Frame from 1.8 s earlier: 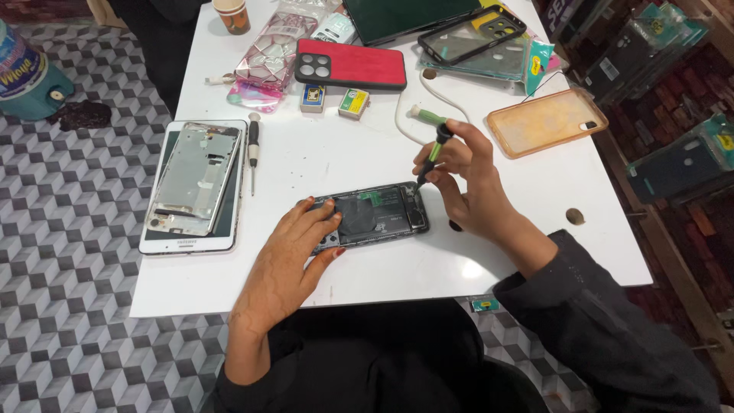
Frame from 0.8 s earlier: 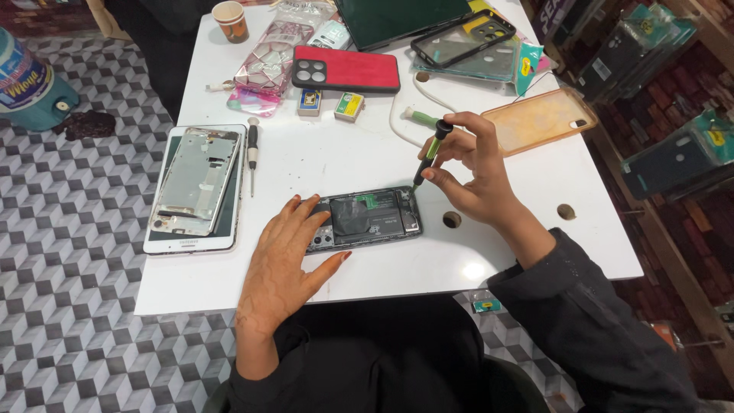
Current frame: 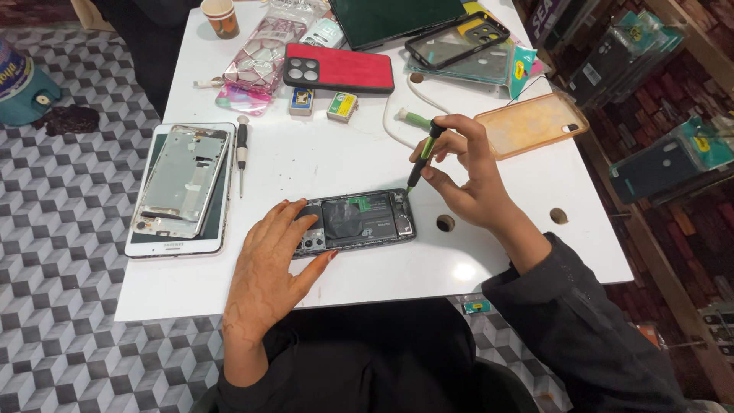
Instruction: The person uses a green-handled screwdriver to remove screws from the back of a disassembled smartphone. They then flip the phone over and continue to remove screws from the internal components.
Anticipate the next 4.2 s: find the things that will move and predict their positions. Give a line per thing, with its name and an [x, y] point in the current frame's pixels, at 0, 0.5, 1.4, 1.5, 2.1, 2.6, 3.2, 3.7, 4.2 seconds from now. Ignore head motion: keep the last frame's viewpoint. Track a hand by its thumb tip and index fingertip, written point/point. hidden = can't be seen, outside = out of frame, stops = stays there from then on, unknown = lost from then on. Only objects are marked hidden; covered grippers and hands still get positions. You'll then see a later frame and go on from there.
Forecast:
green and black screwdriver: [425, 151] [426, 148] [441, 172] [441, 169] [436, 166] [409, 160] [413, 156] stops
right hand: [422, 172]/[438, 123] [419, 167]/[440, 119] [421, 193]/[460, 150] [421, 191]/[462, 145] [411, 194]/[456, 145] [389, 176]/[413, 135] [411, 176]/[426, 133] stops

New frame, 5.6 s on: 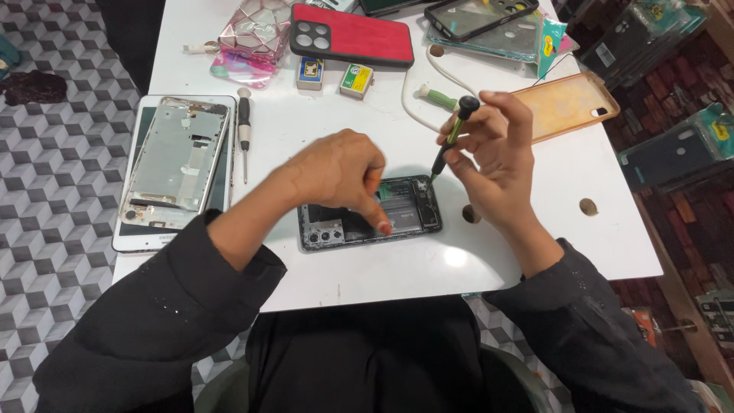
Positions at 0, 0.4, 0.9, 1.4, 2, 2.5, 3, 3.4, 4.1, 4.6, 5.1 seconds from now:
left hand: [378, 233]/[353, 195] [411, 227]/[412, 191] [412, 235]/[405, 199] [410, 237]/[403, 201] [410, 237]/[403, 200] [409, 236]/[403, 201] [410, 228]/[407, 193] [412, 227]/[424, 186] stops
right hand: [447, 151]/[483, 99] [439, 157]/[487, 104] [458, 151]/[483, 102] [453, 152]/[480, 102] [454, 151]/[482, 103] [455, 155]/[480, 108] [443, 161]/[470, 118] [449, 150]/[471, 122] [444, 163]/[461, 122] [445, 155]/[474, 107] [440, 163]/[467, 125]

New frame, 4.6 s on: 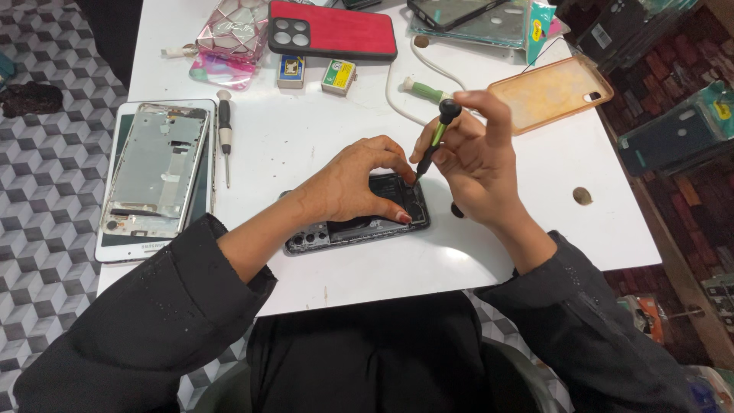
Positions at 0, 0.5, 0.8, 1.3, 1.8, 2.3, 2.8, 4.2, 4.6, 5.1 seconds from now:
left hand: [406, 224]/[409, 189] [406, 223]/[409, 187] [405, 225]/[407, 191] [402, 223]/[402, 201] [401, 219]/[394, 205] [401, 219]/[392, 205] [401, 220]/[391, 208] [404, 216]/[400, 199] stops
right hand: [431, 152]/[456, 101] [425, 160]/[448, 119] [423, 169]/[444, 120] [428, 160]/[448, 111] [431, 157]/[457, 106] stops

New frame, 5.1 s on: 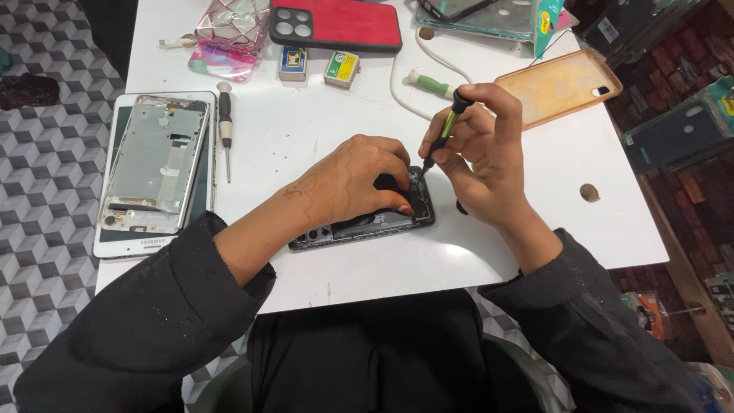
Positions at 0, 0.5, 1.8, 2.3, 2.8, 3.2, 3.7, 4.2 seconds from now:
green and black screwdriver: [447, 127] [445, 131] [456, 130] [463, 127] [458, 129] [459, 129] [455, 128] [453, 136]
left hand: [407, 213]/[401, 195] [406, 212]/[405, 192] [409, 210]/[408, 195] [413, 199]/[416, 177] [416, 201]/[418, 174] [414, 203]/[416, 181] [419, 207]/[418, 180] [424, 222]/[416, 183]
right hand: [434, 150]/[465, 99] [436, 147]/[468, 94] [445, 150]/[474, 105] [452, 147]/[487, 101] [449, 148]/[480, 105] [448, 148]/[481, 104] [446, 148]/[477, 105] [430, 160]/[469, 110]

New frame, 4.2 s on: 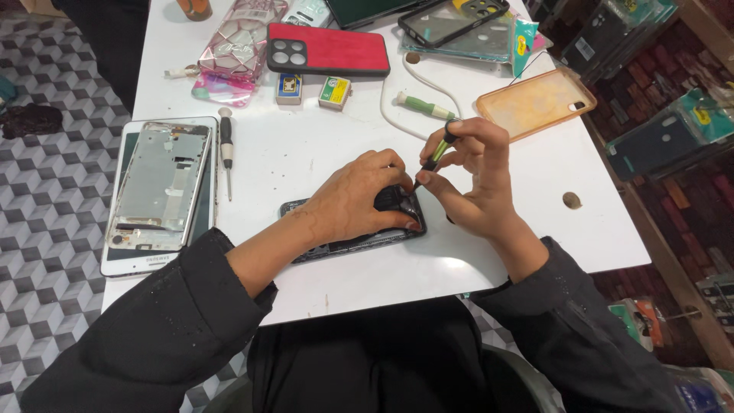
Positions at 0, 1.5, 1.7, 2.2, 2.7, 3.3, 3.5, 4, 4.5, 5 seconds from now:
green and black screwdriver: [439, 150] [413, 164] [412, 170] [426, 147] [460, 135] [479, 128] [477, 128] [428, 158] [411, 174] [412, 178]
black smartphone with back removed: [353, 223] [346, 209] [344, 206] [357, 163] [341, 143] [354, 172] [357, 188] [357, 201] [362, 204] [366, 209]
left hand: [417, 232]/[408, 195] [405, 217]/[384, 213] [404, 211]/[390, 207] [362, 181]/[351, 155] [351, 140]/[337, 108] [347, 189]/[371, 161] [341, 218]/[382, 184] [354, 234]/[383, 202] [305, 137]/[297, 125] [292, 156]/[286, 146]
right hand: [420, 174]/[452, 127] [418, 211]/[397, 154] [406, 206]/[395, 158] [406, 165]/[414, 131] [444, 131]/[450, 109] [467, 123]/[468, 104] [465, 123]/[466, 104] [405, 174]/[411, 144] [396, 248]/[396, 166] [398, 238]/[395, 176]

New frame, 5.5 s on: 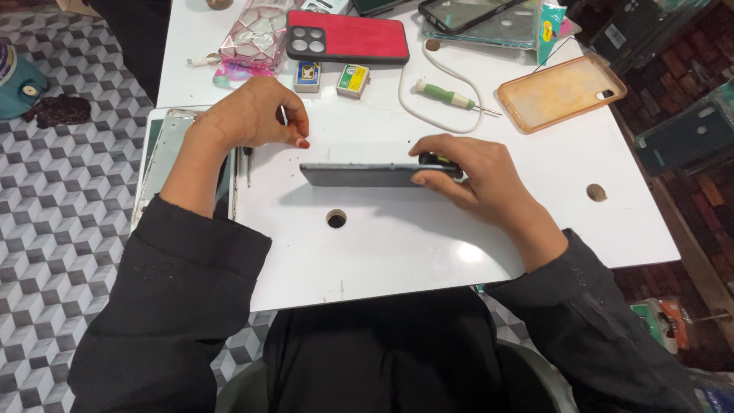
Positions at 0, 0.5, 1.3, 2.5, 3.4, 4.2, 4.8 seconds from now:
green and black screwdriver: [442, 162] [463, 144] [467, 140] [446, 176] [445, 182] [464, 154] [386, 105]
black smartphone with back removed: [381, 174] [392, 154] [392, 154] [375, 196] [378, 210] stops
left hand: [303, 148]/[299, 136] [307, 147]/[300, 138] [305, 147]/[300, 140] [295, 118]/[291, 121] [303, 125]/[295, 126] [326, 142]/[325, 137] [337, 106]/[342, 106]
right hand: [413, 180]/[418, 152] [429, 146]/[447, 125] [445, 138]/[446, 122] [430, 223]/[401, 159] [445, 250]/[419, 179] [429, 211]/[427, 155] [345, 118]/[351, 98]

